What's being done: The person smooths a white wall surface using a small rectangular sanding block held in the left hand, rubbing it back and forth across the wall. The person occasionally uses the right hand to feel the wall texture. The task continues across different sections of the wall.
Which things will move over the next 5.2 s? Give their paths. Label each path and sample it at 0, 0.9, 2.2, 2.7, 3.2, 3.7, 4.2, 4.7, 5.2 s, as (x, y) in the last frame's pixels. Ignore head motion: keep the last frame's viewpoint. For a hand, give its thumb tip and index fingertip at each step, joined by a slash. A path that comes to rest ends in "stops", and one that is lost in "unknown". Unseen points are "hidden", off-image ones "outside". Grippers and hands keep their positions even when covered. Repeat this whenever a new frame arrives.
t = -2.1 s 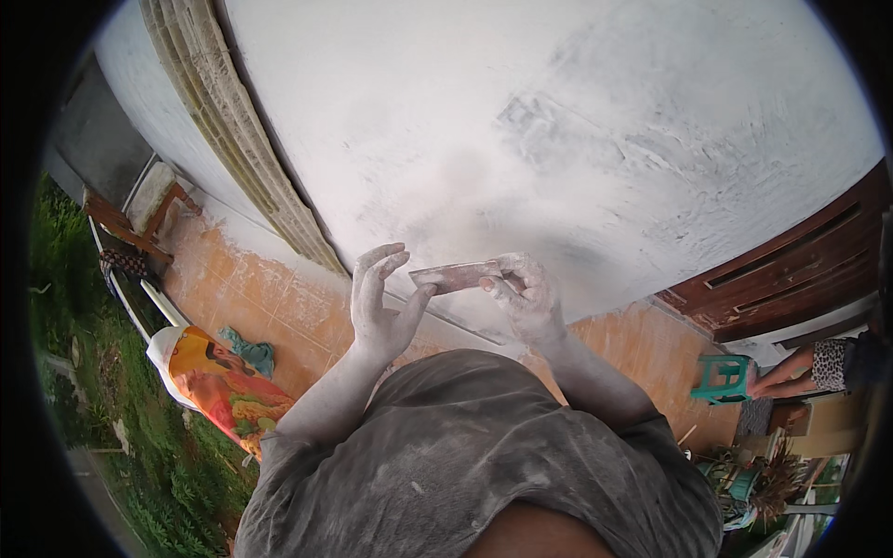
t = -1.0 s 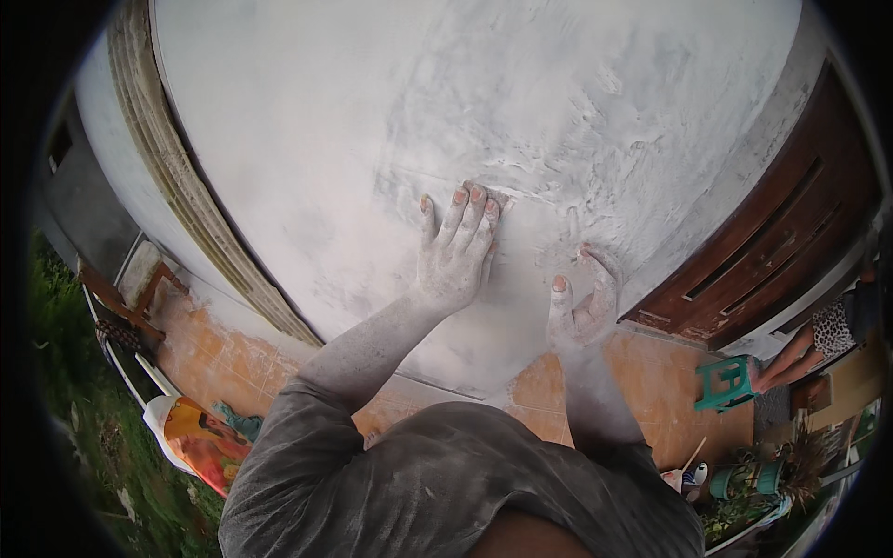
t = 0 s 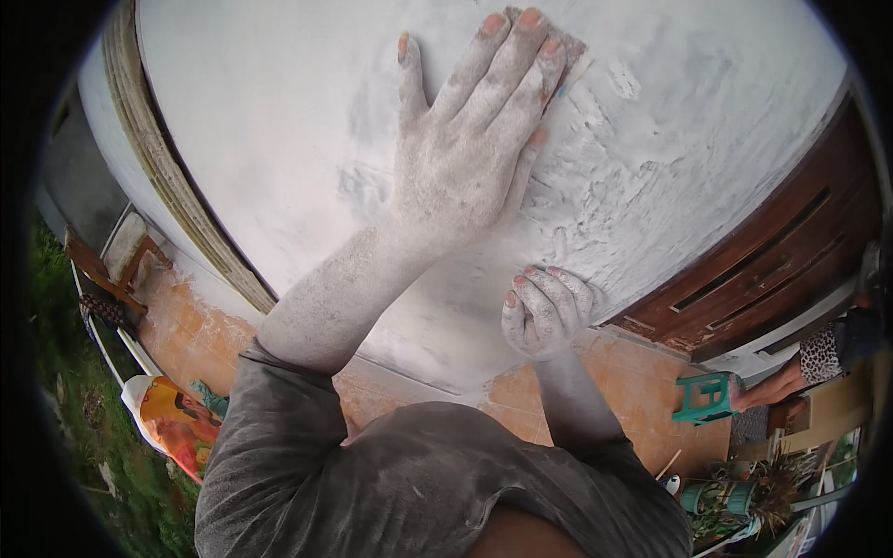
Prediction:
small rectangular sanding block: (544, 59) hidden outside (421, 15) (407, 59) (387, 102) (397, 154) (394, 85) (432, 0)
left hand: (523, 134)/(544, 58) (489, 42)/outside (414, 52)/outside (395, 80)/(396, 8) (397, 125)/(399, 59) (384, 141)/(392, 85) (395, 166)/(409, 105) (380, 130)/(398, 69) (401, 94)/(412, 15)
right hand: (513, 290)/(520, 281) (518, 285)/(522, 277) (519, 275)/(521, 273) (519, 277)/(527, 271) (482, 257)/(493, 244) (474, 266)/(488, 256) (468, 274)/(473, 263) (463, 270)/(468, 263) (453, 270)/(455, 264)

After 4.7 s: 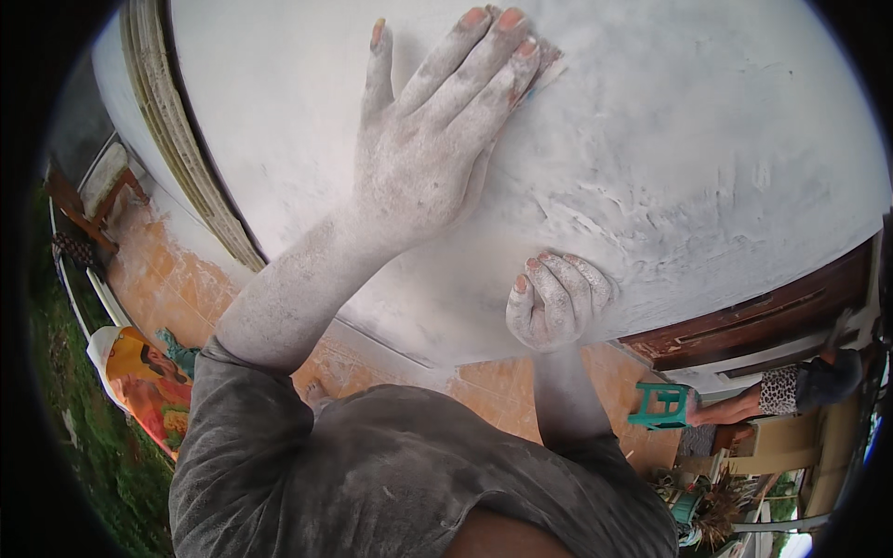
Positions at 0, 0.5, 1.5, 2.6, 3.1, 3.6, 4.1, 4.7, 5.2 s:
small rectangular sanding block: (527, 61) outside (525, 164) outside outside outside (450, 43) (422, 75) outside
left hand: (488, 105)/(543, 46) (529, 73)/(594, 1) (529, 157)/(586, 88) (519, 52)/outside (472, 59)/outside (509, 55)/outside (504, 155)/(450, 20) (508, 158)/(449, 6) (502, 132)/outside
right hand: (520, 271)/(526, 265) (511, 269)/(513, 264) (506, 281)/(506, 279) (505, 269)/(504, 267) (502, 271)/(506, 267) stops

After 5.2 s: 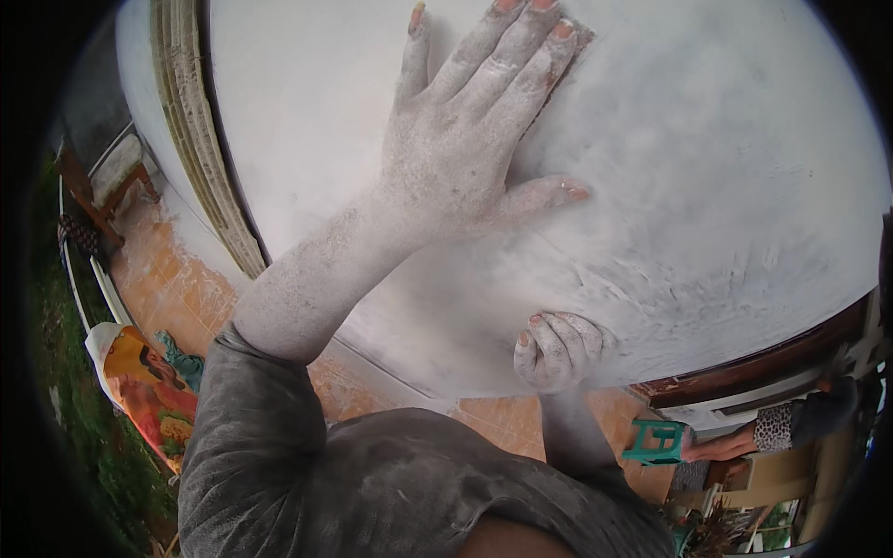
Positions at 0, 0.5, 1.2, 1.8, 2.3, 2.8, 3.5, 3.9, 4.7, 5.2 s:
small rectangular sanding block: (558, 53) (453, 160) (427, 232) (404, 316) (415, 328) (414, 330) (352, 323) (338, 324) (354, 335) (386, 336)
left hand: (550, 202)/(536, 64) (436, 216)/(444, 164) (411, 251)/(384, 192) (387, 316)/(379, 269) (384, 326)/(381, 303) (397, 340)/(399, 326) (338, 333)/(345, 334) (327, 335)/(336, 338) (340, 341)/(344, 343) (379, 359)/(361, 305)
right hand: (527, 327)/(532, 322) (534, 316)/(533, 318) (531, 317)/(538, 311) (425, 333)/(425, 315) (425, 332)/(421, 325) (438, 334)/(443, 311) (410, 337)/(405, 335) (391, 343)/(397, 319) (390, 367)/(404, 309) (417, 336)/(417, 315)

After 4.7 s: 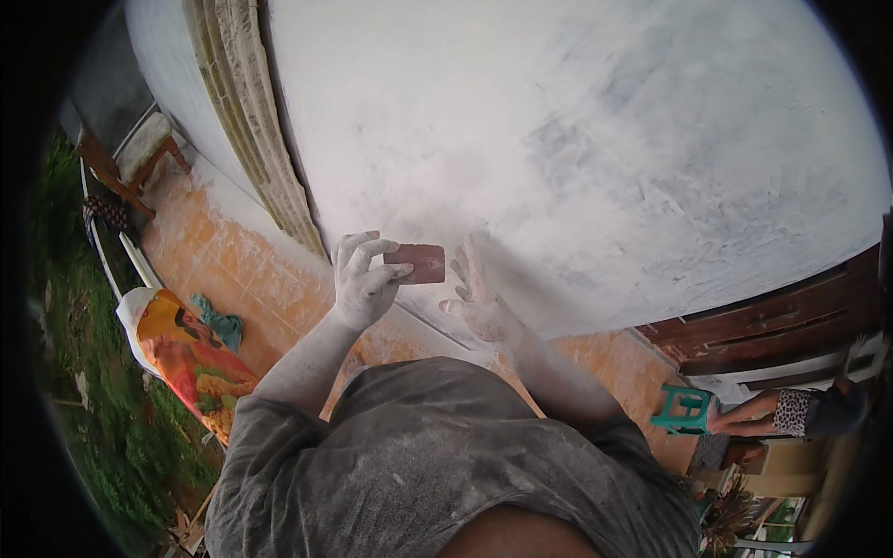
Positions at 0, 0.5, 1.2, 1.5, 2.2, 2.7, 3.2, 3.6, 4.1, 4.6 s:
small rectangular sanding block: (414, 264) (448, 262) (491, 273) (508, 65) outside (608, 51) (585, 97) (577, 94) (630, 35) outside
left hand: (399, 272)/(405, 271) (442, 283)/(426, 229) (465, 304)/(493, 260) (463, 121)/(496, 68) (639, 55)/outside (616, 92)/(612, 15) (599, 105)/(599, 35) (587, 99)/(594, 35) (608, 77)/(637, 15) (638, 43)/outside
right hand: (448, 298)/(461, 242) (478, 264)/(477, 245) (491, 266)/(497, 225) (609, 246)/(644, 208) (685, 281)/(716, 270) (658, 265)/(682, 254) (656, 270)/(676, 255) (655, 268)/(673, 254) (653, 258)/(670, 248) (588, 223)/(603, 215)

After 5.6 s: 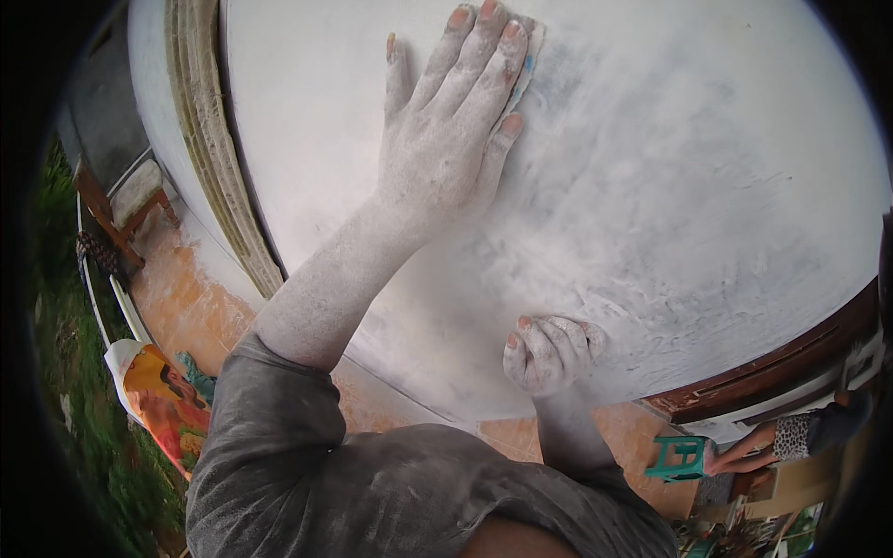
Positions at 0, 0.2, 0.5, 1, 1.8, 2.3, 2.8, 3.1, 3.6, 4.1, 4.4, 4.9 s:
small rectangular sanding block: (516, 59) (461, 162) (443, 127) (416, 192) (470, 100) (440, 140) (389, 146) outside (414, 12) (373, 67) (394, 5) outside
left hand: (507, 129)/(512, 43) (473, 177)/(473, 100) (449, 161)/(445, 89) (428, 179)/(422, 112) (444, 156)/(452, 83) (430, 180)/(439, 109) (392, 157)/(399, 89) (398, 73)/(400, 3) (378, 108)/(384, 40) (362, 122)/(359, 55) (365, 97)/(371, 30) (376, 85)/(380, 19)
right hand: (519, 330)/(521, 320) (517, 332)/(521, 321) (519, 329)/(523, 322) (518, 327)/(522, 323) (523, 320)/(542, 308) (526, 313)/(564, 303) (522, 320)/(549, 308) (521, 322)/(540, 312) (523, 318)/(541, 308) (523, 317)/(541, 307) stops

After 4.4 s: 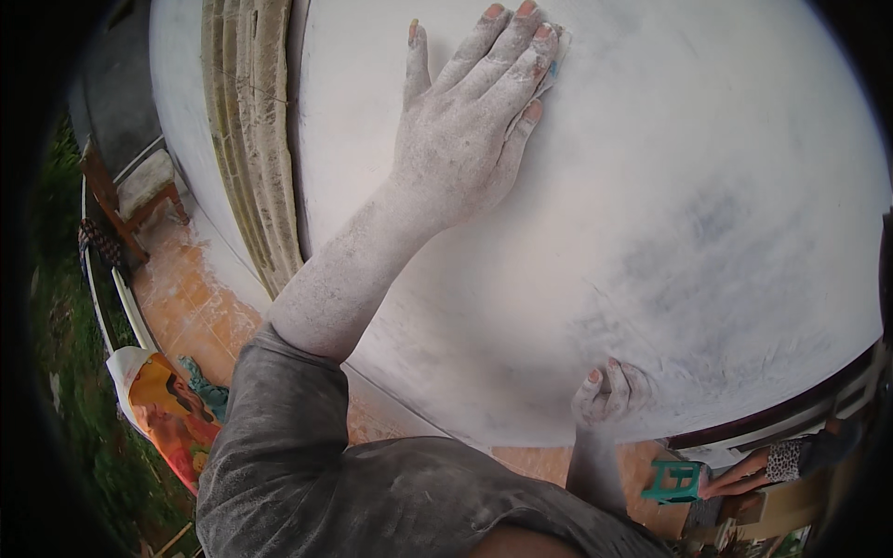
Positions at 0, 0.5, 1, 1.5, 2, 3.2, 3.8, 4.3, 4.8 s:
small rectangular sanding block: (544, 59) (554, 50) (560, 34) (540, 83) (585, 125) (677, 73) (623, 139) (589, 216) (569, 268)
left hand: (488, 151)/(520, 83) (501, 139)/(529, 72) (504, 128)/(526, 62) (506, 168)/(514, 106) (550, 187)/(579, 121) (614, 185)/(639, 109) (600, 205)/(610, 129) (594, 239)/(593, 159) (582, 271)/(586, 199)
right hand: (596, 371)/(610, 361) (601, 368)/(615, 361) (598, 368)/(611, 362) (596, 369)/(607, 362) (588, 373)/(595, 368) (571, 399)/(573, 395) (575, 403)/(577, 394) (574, 400)/(576, 397) (569, 401)/(573, 401)

